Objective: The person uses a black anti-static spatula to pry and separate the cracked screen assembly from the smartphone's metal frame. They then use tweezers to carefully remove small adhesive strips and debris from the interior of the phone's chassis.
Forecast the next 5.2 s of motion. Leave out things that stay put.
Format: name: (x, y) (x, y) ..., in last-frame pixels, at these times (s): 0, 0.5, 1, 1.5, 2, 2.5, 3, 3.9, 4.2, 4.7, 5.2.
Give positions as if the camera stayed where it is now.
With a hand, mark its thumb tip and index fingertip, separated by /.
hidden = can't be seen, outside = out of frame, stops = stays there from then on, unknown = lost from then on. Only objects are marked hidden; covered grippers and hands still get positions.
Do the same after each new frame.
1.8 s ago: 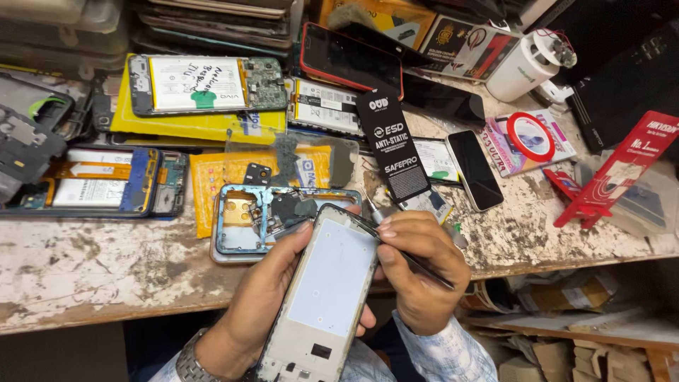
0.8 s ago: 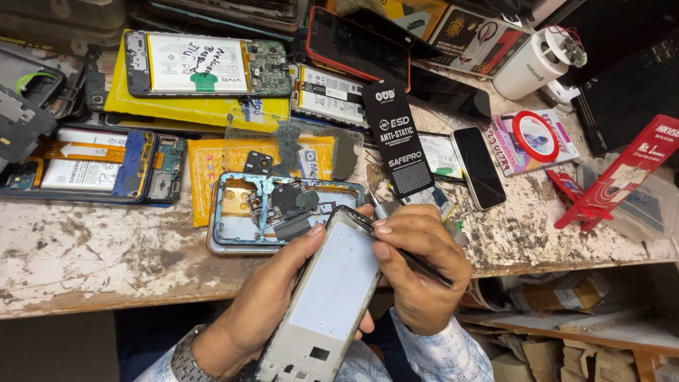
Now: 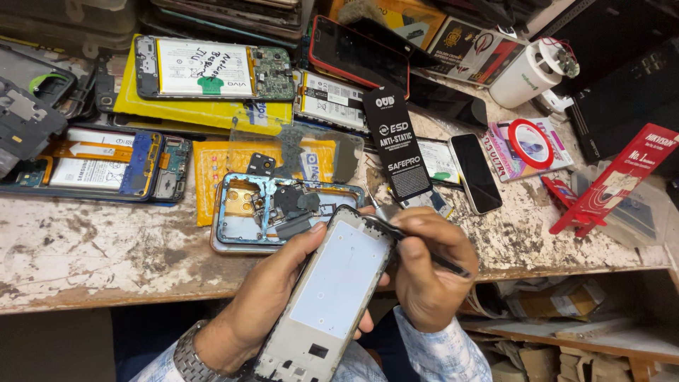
black metal tweezers: (430, 254) (413, 256) (406, 258) (410, 250) (412, 252) (401, 247) (406, 245) (409, 240) (410, 239) (412, 240) (412, 245)
left hand: (314, 227)/(377, 257) (314, 225)/(370, 250) (315, 224)/(365, 210) (317, 224)/(371, 260) (314, 226)/(363, 207) (316, 222)/(360, 203) (315, 224)/(364, 211) (313, 225)/(361, 210) (313, 227)/(368, 253) (312, 226)/(368, 263) (313, 224)/(367, 268)
right hand: (406, 242)/(410, 228) (376, 238)/(386, 223) (369, 236)/(378, 223) (368, 235)/(374, 223) (376, 233)/(378, 223) (365, 230)/(369, 219) (369, 228)/(371, 219) (372, 226)/(373, 218) (375, 227)/(375, 218) (369, 231)/(371, 223) (370, 232)/(371, 226)

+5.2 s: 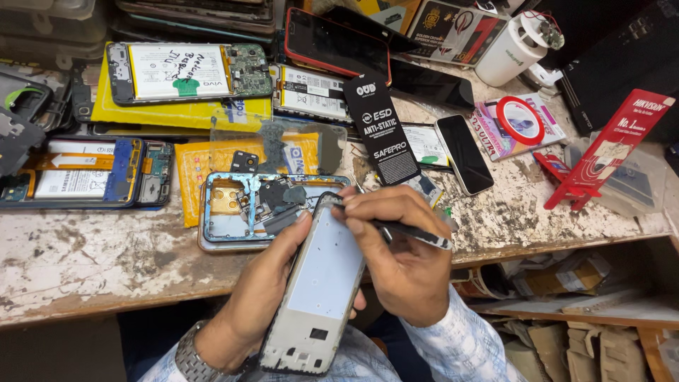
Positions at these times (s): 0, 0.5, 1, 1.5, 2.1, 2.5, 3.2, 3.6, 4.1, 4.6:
phone chassis with pale blue panel: (316, 284) (311, 278) (310, 273) (310, 267) (317, 265) (324, 251) (327, 250) (332, 249) (325, 248) (334, 249)
black metal tweezers: (396, 227) (376, 251) (373, 254) (365, 258) (352, 323) (377, 277) (367, 330) (367, 338) (524, 238) (456, 203)
left hand: (299, 216)/(357, 256) (297, 206)/(353, 216) (297, 201)/(347, 212) (298, 199)/(346, 189) (303, 189)/(352, 184) (310, 182)/(358, 169) (313, 177)/(364, 167) (318, 175)/(371, 164) (318, 168)/(382, 196) (298, 131)/(377, 212)
right hand: (353, 218)/(354, 212) (338, 233)/(339, 226) (341, 252)/(335, 246) (333, 264)/(324, 259) (325, 295)/(321, 291) (340, 281)/(328, 277) (330, 299)/(320, 298) (325, 304)/(315, 300) (474, 212)/(464, 210) (413, 197)/(406, 192)

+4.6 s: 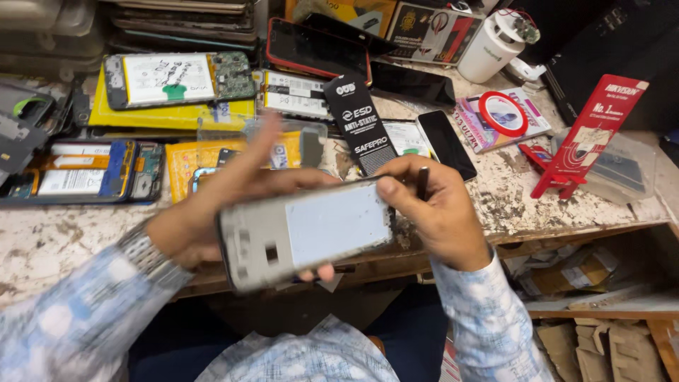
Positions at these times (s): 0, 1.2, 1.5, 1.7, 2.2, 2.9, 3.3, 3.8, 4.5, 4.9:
phone chassis with pale blue panel: (308, 233) (299, 236) (299, 246) (298, 245) (297, 252) (305, 257) (305, 259) (304, 257) (306, 261) (307, 262)
black metal tweezers: (421, 186) (415, 259) (415, 273) (413, 274) (404, 280) (392, 274) (398, 275) (370, 259) (366, 257) (360, 260)
left hand: (262, 123)/(348, 198) (319, 255)/(320, 240) (323, 265)/(320, 242) (324, 260)/(321, 236) (323, 268)/(321, 251) (328, 271)/(327, 241) (328, 275)/(329, 255) (325, 270)/(322, 240) stops
right hand: (380, 183)/(376, 180) (393, 251)/(395, 236) (389, 260)/(391, 249) (388, 262)/(389, 252) (379, 265)/(376, 249) (369, 265)/(366, 250) (371, 264)/(369, 250) (346, 248)/(343, 234) (336, 239)/(334, 226) (332, 243)/(329, 227)

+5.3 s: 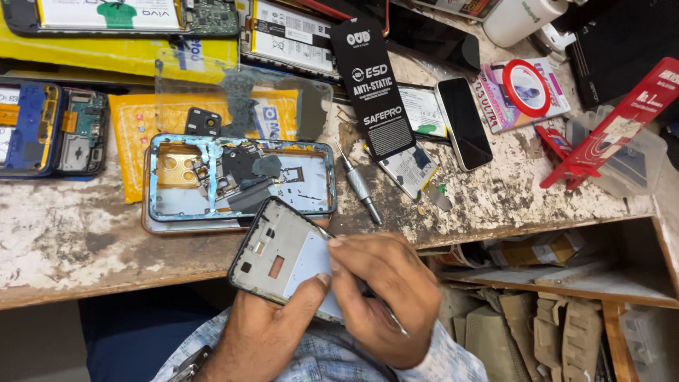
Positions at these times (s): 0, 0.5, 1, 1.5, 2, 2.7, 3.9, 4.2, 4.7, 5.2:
phone chassis with pale blue panel: (296, 263) (292, 264) (300, 272) (311, 283) (324, 289) (330, 294) (325, 272) (322, 276) (321, 294) (319, 270)
black metal tweezers: (369, 286) (344, 274) (395, 245) (388, 236) (398, 233) (405, 229) (375, 227) (434, 199) (459, 261) (424, 264)
left hand: (309, 286)/(313, 242) (310, 284)/(308, 242) (319, 291)/(312, 229) (322, 307)/(331, 277) (332, 307)/(338, 287) (336, 311)/(339, 283) (333, 287)/(331, 266) (331, 286)/(339, 247) (327, 280)/(362, 261) (328, 264)/(344, 206)
right hand: (333, 255)/(335, 241) (316, 249)/(317, 233) (365, 236)/(357, 227) (340, 242)/(362, 232) (353, 241)/(377, 235) (353, 223)/(382, 224) (354, 219)/(359, 213) (390, 191)/(412, 189) (458, 253)/(427, 206) (395, 250)/(395, 225)

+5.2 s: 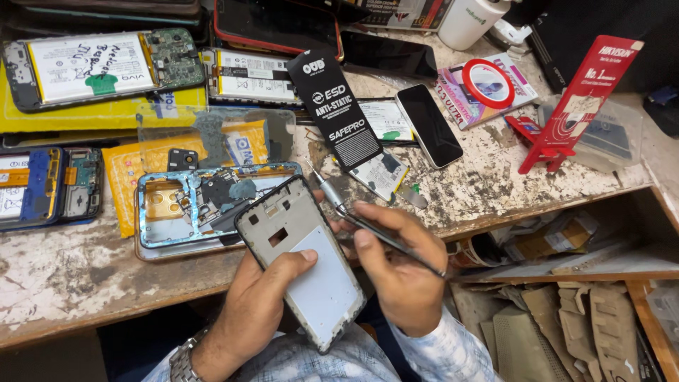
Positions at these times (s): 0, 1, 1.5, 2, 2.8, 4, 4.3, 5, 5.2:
phone chassis with pale blue panel: (300, 262) (305, 257) (303, 259) (302, 257) (302, 255) (306, 268) (304, 270) (306, 277) (308, 275)
black metal tweezers: (390, 241) (388, 254) (394, 231) (390, 237) (389, 246) (374, 226) (372, 221) (378, 214) (369, 212)
left hand: (305, 255)/(317, 204) (317, 262)/(320, 219) (307, 249)/(318, 207) (305, 250)/(310, 219) (308, 251)/(310, 218) (310, 266)/(317, 250) (310, 269)/(317, 249) (311, 271)/(321, 244) (314, 273)/(320, 243)
right hand: (363, 233)/(360, 211) (357, 240)/(357, 227) (368, 233)/(378, 219) (365, 239)/(382, 227) (362, 242)/(379, 235) (348, 222)/(366, 217) (347, 216)/(362, 211) (336, 204)/(334, 194) (327, 197)/(332, 194)

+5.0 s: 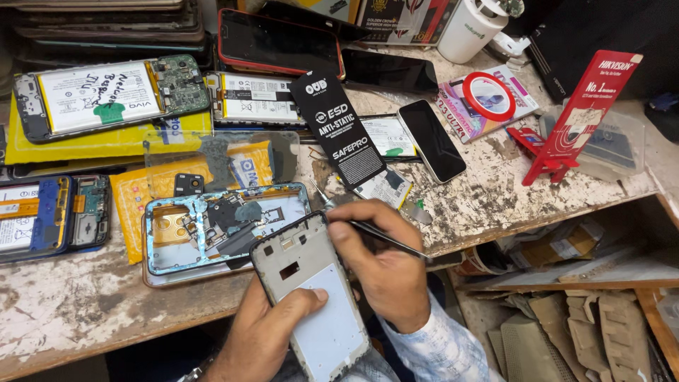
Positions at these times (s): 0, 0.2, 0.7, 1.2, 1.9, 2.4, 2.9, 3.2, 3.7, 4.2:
phone chassis with pale blue panel: (311, 299) (312, 298) (315, 297) (317, 295) (314, 293) (314, 294) (314, 292) (308, 291) (293, 281) (284, 272)
black metal tweezers: (380, 236) (370, 235) (343, 262) (369, 250) (379, 232) (343, 268) (372, 256) (398, 227) (400, 273) (401, 279)
left hand: (315, 294)/(324, 265) (319, 296)/(324, 264) (321, 294)/(326, 266) (324, 290)/(327, 262) (317, 286)/(321, 258) (320, 287)/(318, 250) (318, 284)/(320, 253) (310, 281)/(322, 251) (291, 267)/(300, 219) (281, 262)/(287, 214)
right hand: (338, 227)/(335, 217) (328, 221)/(333, 218) (327, 227)/(332, 216) (339, 217)/(345, 213) (344, 212)/(342, 203) (325, 226)/(334, 219) (340, 220)/(348, 216) (370, 205)/(368, 189) (376, 266)/(372, 245) (370, 267)/(364, 253)

